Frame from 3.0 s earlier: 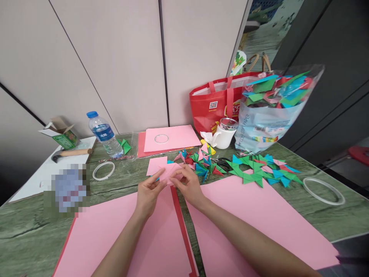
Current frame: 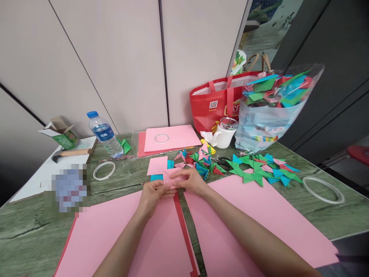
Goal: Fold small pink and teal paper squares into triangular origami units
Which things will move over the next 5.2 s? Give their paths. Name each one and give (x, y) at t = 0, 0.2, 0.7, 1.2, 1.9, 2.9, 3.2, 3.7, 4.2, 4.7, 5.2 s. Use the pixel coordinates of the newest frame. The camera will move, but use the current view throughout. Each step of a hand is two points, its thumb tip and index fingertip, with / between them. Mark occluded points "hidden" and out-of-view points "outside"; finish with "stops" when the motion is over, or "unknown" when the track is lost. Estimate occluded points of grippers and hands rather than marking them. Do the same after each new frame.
left hand: (173, 184)/(171, 187) (173, 184)/(170, 187) (173, 183)/(173, 182) (169, 180)/(167, 184) (170, 180)/(165, 166) (172, 182)/(171, 171) (173, 183)/(171, 175) (170, 184)/(169, 178) (170, 181)/(169, 176) (168, 181)/(167, 175) (167, 186)/(167, 181)
right hand: (173, 184)/(170, 178) (174, 184)/(170, 177) (174, 182)/(171, 175) (173, 188)/(169, 181) (173, 185)/(170, 178) (175, 181)/(172, 176) (174, 181)/(176, 163) (174, 186)/(173, 164) (172, 184)/(174, 160) (179, 176)/(178, 161) (174, 179)/(171, 176)

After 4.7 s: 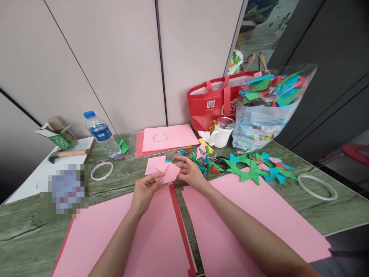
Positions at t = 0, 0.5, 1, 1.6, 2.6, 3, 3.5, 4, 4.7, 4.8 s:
pink origami paper piece: (168, 172) (167, 179) (164, 179) (165, 179) (164, 174) stops
left hand: (165, 180)/(165, 175) (164, 185)/(165, 181) (160, 177)/(160, 170) (163, 180)/(161, 170) (167, 184)/(162, 166) stops
right hand: (177, 176)/(176, 160) (172, 179)/(169, 176) (171, 177)/(165, 175) (169, 190)/(167, 180) (170, 175)/(171, 178) (169, 177)/(171, 177) (169, 176)/(171, 177) (170, 176)/(170, 175) stops

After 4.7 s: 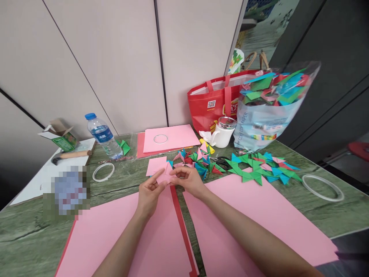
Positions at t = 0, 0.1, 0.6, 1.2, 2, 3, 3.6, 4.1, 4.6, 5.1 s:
left hand: (167, 181)/(162, 168) (167, 181)/(162, 168) (161, 177)/(158, 169) (167, 181)/(167, 182) (164, 182)/(166, 181) (167, 181)/(164, 180) (167, 181)/(164, 180) (167, 180)/(159, 171) (168, 183)/(164, 183) (167, 181)/(166, 181)
right hand: (171, 181)/(170, 175) (173, 179)/(170, 174) (175, 176)/(172, 175) (170, 178)/(169, 178) (169, 181)/(170, 178) (169, 180)/(171, 180) (169, 181)/(173, 179) (169, 181)/(177, 171) (167, 185)/(172, 184) (168, 186)/(168, 180)

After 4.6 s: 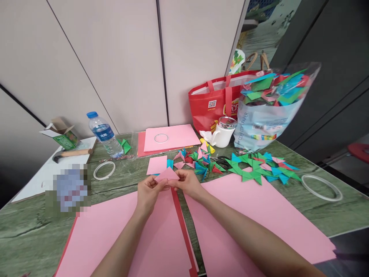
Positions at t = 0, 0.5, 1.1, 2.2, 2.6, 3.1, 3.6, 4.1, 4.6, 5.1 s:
left hand: (169, 181)/(165, 181) (167, 179)/(166, 179) (166, 177)/(164, 179) (171, 184)/(167, 178) (167, 181)/(166, 175) (166, 181)/(162, 175) (167, 179)/(165, 174) (166, 178)/(162, 169) (170, 183)/(166, 169) (162, 174)/(162, 177)
right hand: (168, 183)/(172, 182) (168, 184)/(169, 179) (170, 178)/(172, 172) (171, 184)/(169, 182) (170, 185)/(165, 175) (171, 185)/(166, 173) (172, 177)/(172, 169) (174, 172)/(174, 170) (172, 176)/(169, 179) (169, 176)/(168, 171)

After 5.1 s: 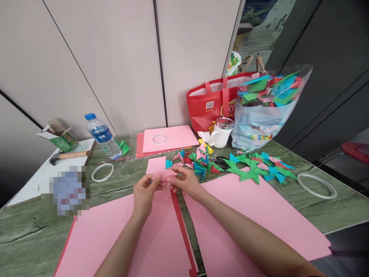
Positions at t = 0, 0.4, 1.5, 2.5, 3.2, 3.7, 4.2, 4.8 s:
pink origami paper piece: (165, 177) (166, 179) (167, 180) (167, 181) (171, 182) (173, 185) (171, 180) (167, 180)
left hand: (161, 175)/(161, 178) (165, 178)/(165, 176) (165, 179)/(166, 173) (163, 182)/(169, 177) (174, 184)/(173, 188) (179, 187)/(181, 194) (173, 183)/(176, 186) (167, 180)/(168, 182)
right hand: (169, 177)/(168, 172) (171, 174)/(171, 176) (171, 175)/(169, 174) (171, 177)/(168, 175) (170, 175)/(172, 179) (170, 174)/(176, 183) (172, 174)/(172, 166) (168, 182)/(163, 175)

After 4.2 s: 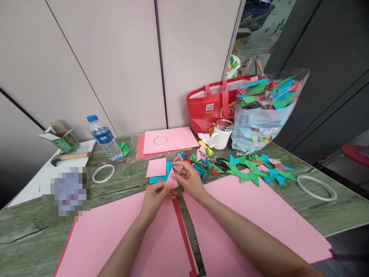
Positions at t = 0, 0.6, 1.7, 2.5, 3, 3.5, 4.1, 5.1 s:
pink origami paper piece: (171, 181) (168, 181) (166, 185) (172, 187) (183, 162) hidden hidden hidden
pink paper square: (156, 168) (156, 168) (156, 168) (156, 168) (156, 168) (164, 161) (172, 172) (167, 180)
left hand: (174, 184)/(176, 187) (167, 181)/(169, 183) (166, 180)/(165, 180) (173, 184)/(173, 192) (165, 183)/(164, 179) (165, 183)/(165, 169) (162, 180)/(158, 173) (167, 183)/(165, 178)
right hand: (173, 175)/(173, 168) (168, 183)/(163, 176) (168, 182)/(165, 179) (169, 180)/(169, 183) (185, 164)/(183, 161) (175, 170)/(171, 166) (171, 178)/(173, 165) (172, 176)/(172, 176)

